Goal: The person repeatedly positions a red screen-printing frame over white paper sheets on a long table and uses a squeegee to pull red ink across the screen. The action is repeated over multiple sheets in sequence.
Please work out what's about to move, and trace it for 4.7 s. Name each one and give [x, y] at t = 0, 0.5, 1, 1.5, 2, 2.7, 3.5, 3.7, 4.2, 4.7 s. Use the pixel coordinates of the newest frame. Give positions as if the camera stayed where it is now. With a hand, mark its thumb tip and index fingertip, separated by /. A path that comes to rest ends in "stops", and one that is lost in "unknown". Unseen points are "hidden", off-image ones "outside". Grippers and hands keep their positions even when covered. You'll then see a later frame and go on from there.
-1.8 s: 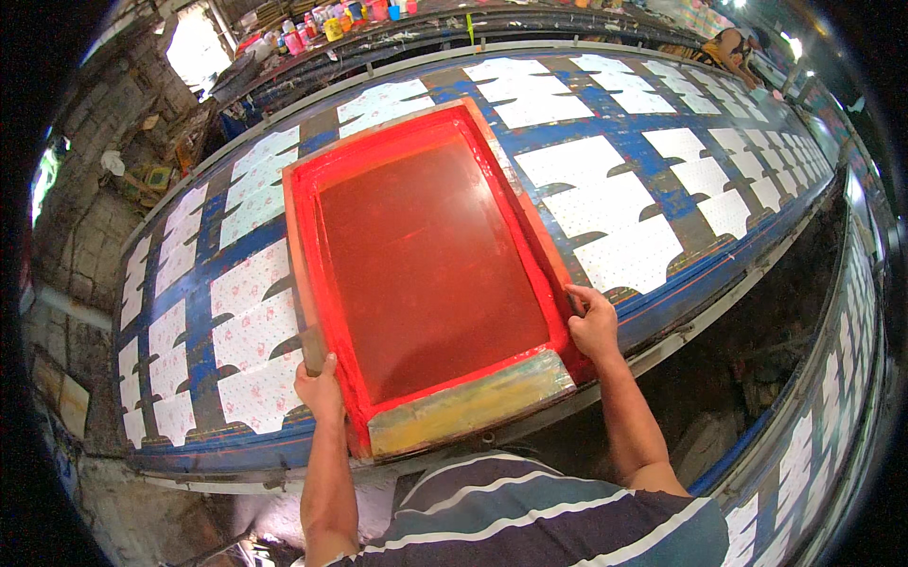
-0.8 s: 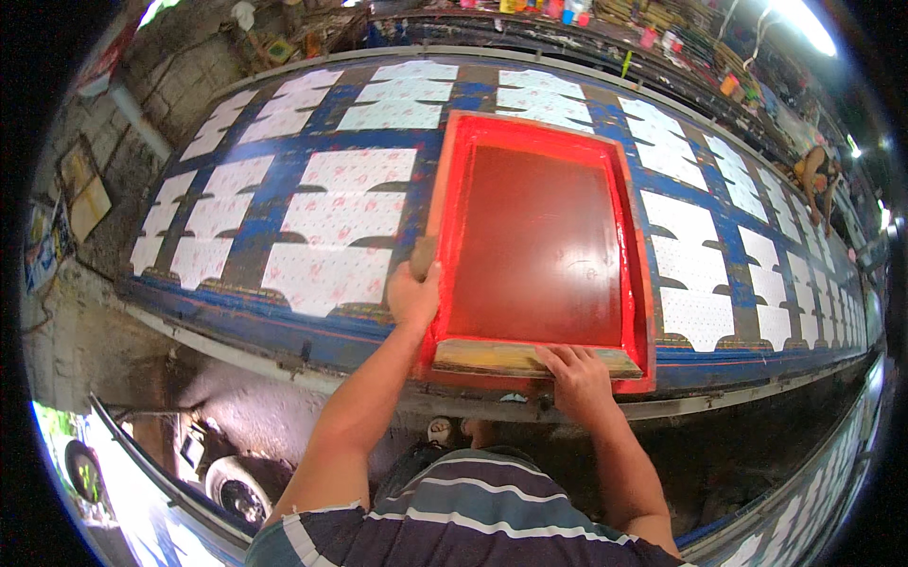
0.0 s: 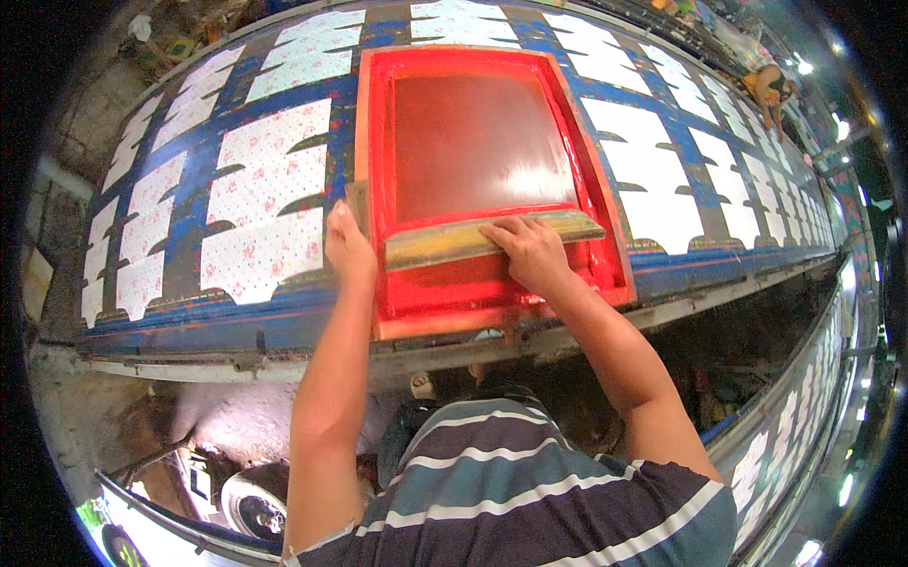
red screen-printing frame: [482, 173] [473, 173] [468, 172] [475, 186] [482, 184] [463, 180] [495, 172] [519, 162] [628, 168] [650, 174]
wooden squeegee: [494, 237] [470, 98] [469, 61] [478, 126] [507, 280] [511, 304] stops
left hand: [341, 208]/[344, 202] [338, 221]/[337, 220] [337, 228]/[335, 228] [335, 222]/[338, 224] [334, 205]/[339, 203] [341, 218]/[329, 222] [340, 228]/[332, 227] [354, 210]/[345, 209] [520, 203]/[507, 202] [574, 207]/[557, 209]
right hand: [507, 245]/[486, 228] [477, 100]/[463, 93] [483, 64]/[464, 57] [493, 129]/[476, 124] [517, 284]/[502, 272] [586, 276]/[591, 256] [614, 250]/[611, 230] [632, 238]/[628, 220] [701, 240]/[695, 225] [714, 246]/[710, 234]

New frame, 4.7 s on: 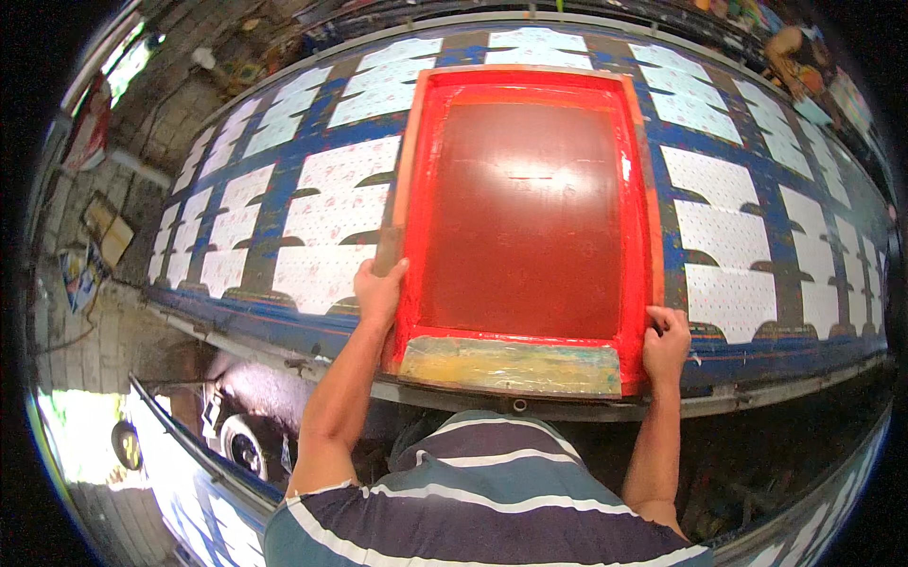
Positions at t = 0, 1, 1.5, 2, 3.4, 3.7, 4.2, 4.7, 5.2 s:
red screen-printing frame: [525, 220] [525, 229] [514, 234] [523, 229] [527, 235] [526, 239] [536, 233] [543, 231] [536, 233]
wooden squeegee: [511, 367] [530, 347] [535, 358] [537, 212] [536, 205] [536, 299] [524, 364] stops
left hand: [404, 263]/[391, 263] [424, 251]/[408, 251] [415, 247]/[402, 239] [402, 259]/[393, 250] [393, 255]/[390, 250] [395, 246]/[395, 241] [416, 244]/[396, 237] [400, 249]/[389, 250] [401, 261]/[390, 259]
right hand: [655, 331]/[650, 312] [529, 358]/[513, 336] [533, 371]/[516, 347] [541, 217]/[523, 202] [540, 209]/[532, 203] [540, 306]/[532, 295] [498, 390]/[513, 357] [645, 342]/[654, 321] [647, 328]/[656, 296]

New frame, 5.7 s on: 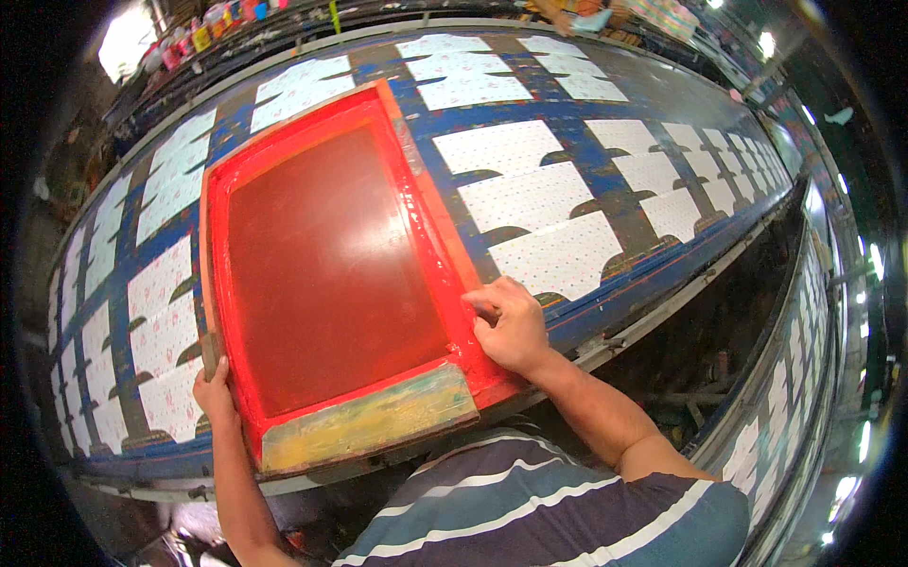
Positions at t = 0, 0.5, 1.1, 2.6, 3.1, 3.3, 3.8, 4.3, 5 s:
red screen-printing frame: [333, 272] [451, 221] [540, 205] [543, 215] [538, 211] [536, 213] [528, 210] [521, 207] [536, 215]
wooden squeegee: [369, 421] [369, 421] [369, 421] [607, 318] [583, 276] [554, 224] [493, 126] [484, 102] [570, 239]
left hand: [223, 356]/[221, 355] [312, 308]/[300, 305] [434, 284]/[419, 283] [440, 264]/[419, 257] [442, 266]/[420, 259] [440, 271]/[420, 264] [444, 289]/[418, 281] [447, 291]/[419, 284] [431, 267]/[414, 261]
right hand: [484, 317]/[473, 298] [586, 259]/[578, 245] [643, 252]/[640, 239] [612, 313]/[594, 306] [586, 282]/[567, 268] [559, 229]/[541, 219] [496, 129]/[481, 123] [488, 105]/[473, 104] [569, 241]/[554, 237]

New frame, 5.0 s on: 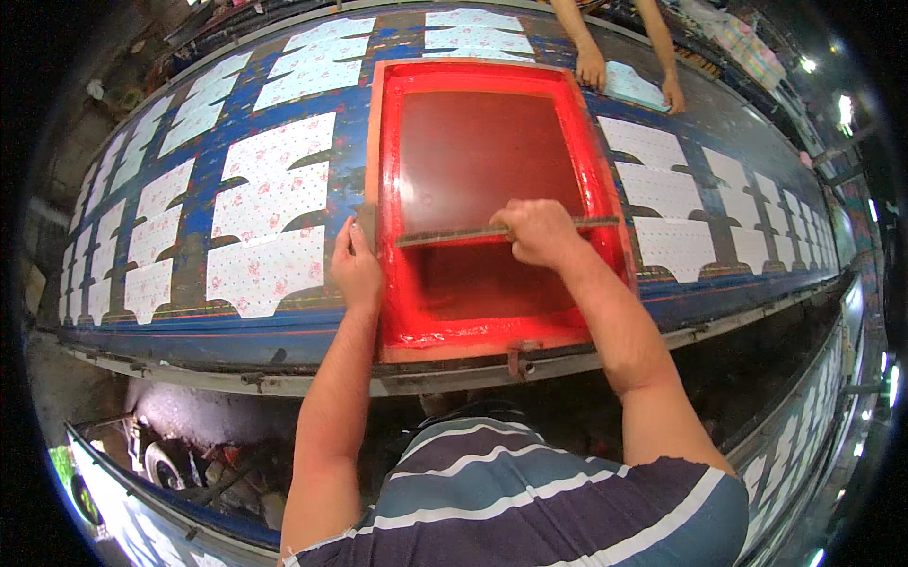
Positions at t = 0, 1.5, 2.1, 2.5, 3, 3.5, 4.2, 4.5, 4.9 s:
red screen-printing frame: [490, 198] [481, 196] [502, 199] [519, 190] [628, 184] [658, 190] [653, 200] [666, 201] [676, 205]
wooden squeegee: [508, 231] [525, 329] [525, 329] [525, 329] [525, 329] [525, 329] [525, 329] [688, 295] [704, 301]
left hand: [354, 225]/[350, 217] [350, 224]/[336, 223] [345, 235]/[339, 258] [361, 237]/[352, 238] [511, 218]/[495, 215] [588, 230]/[570, 229] [592, 232]/[573, 234] [601, 225]/[576, 227] [614, 212]/[581, 205]
right hand: [516, 235]/[501, 227] [663, 313]/[664, 292] [611, 275]/[617, 244] [634, 262]/[630, 238] [700, 258]/[698, 243] [718, 268]/[719, 252] [711, 319]/[709, 302] [701, 303]/[692, 287] [704, 303]/[691, 292]

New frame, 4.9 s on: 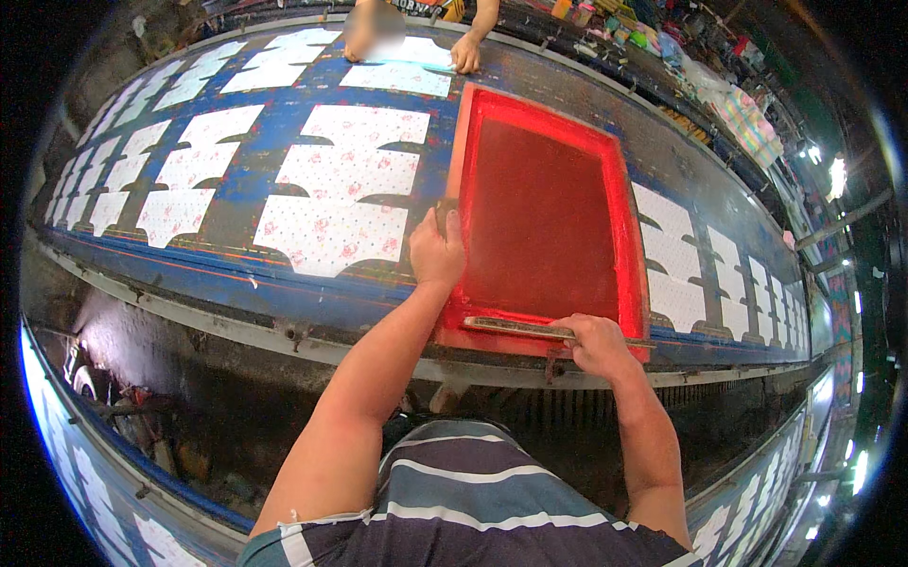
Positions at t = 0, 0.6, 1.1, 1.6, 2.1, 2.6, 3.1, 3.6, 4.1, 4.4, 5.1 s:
red screen-printing frame: [546, 220] [544, 223] [535, 224] [532, 221] [541, 230] [546, 235] [539, 230] [551, 233] [552, 230] [573, 225] [667, 259]
wooden squeegee: [556, 333] [551, 246] [541, 141] [548, 124] [549, 196] [549, 321] [546, 339] stops
left hand: [455, 214]/[431, 209] [424, 225]/[420, 218] [410, 237]/[408, 226] [405, 245]/[403, 233] [409, 229]/[408, 220] [441, 220]/[416, 205] [431, 225]/[412, 221] [420, 228]/[405, 226] [414, 239]/[402, 235] [425, 224]/[418, 221] [595, 272]/[585, 265]
right hand: [572, 342]/[555, 325] [560, 254]/[546, 236] [546, 140]/[536, 132] [554, 127]/[540, 118] [560, 199]/[544, 191] [554, 326]/[543, 311] [551, 376]/[557, 345] [628, 323]/[638, 301] [628, 319]/[631, 301] [645, 311]/[648, 295] [704, 333]/[706, 322]

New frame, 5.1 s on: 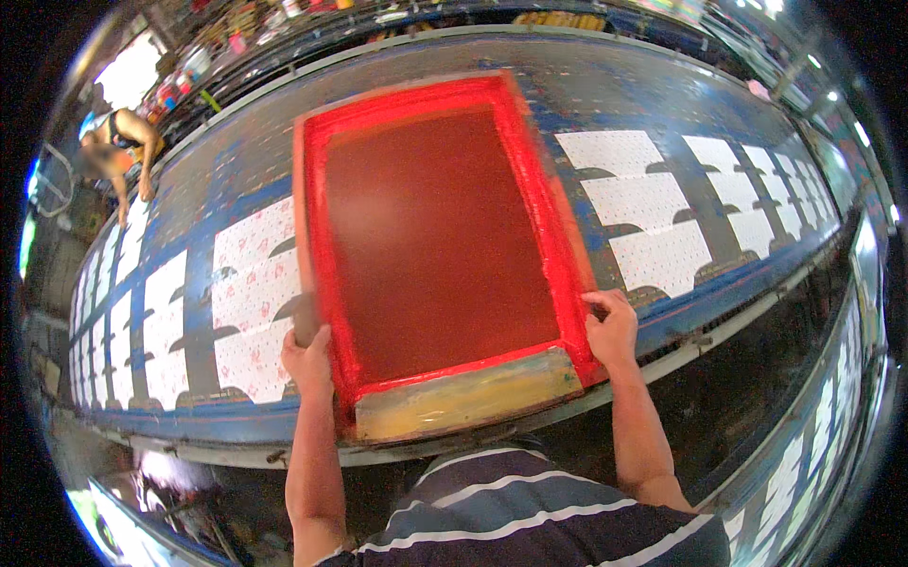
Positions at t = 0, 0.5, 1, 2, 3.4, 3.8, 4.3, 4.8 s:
red screen-printing frame: [437, 248] [454, 240] [454, 259] [454, 258] [446, 241] [450, 247] [455, 256] [460, 255]
wooden squeegee: [468, 395] [468, 395] [468, 395] [478, 396] [421, 117] [428, 145] [462, 306] [488, 406]
left hand: [323, 328]/[313, 324] [351, 322]/[333, 320] [354, 319]/[332, 319] [334, 274]/[328, 275] [327, 290]/[312, 286] [327, 288]/[313, 284] [325, 280]/[318, 267] [318, 277]/[314, 265]
right hand: [589, 318]/[585, 299] [614, 308]/[610, 292] [604, 313]/[601, 295] [520, 384]/[495, 369] [434, 123]/[419, 119] [441, 151]/[428, 148] [492, 299]/[471, 291] [487, 423]/[484, 384]

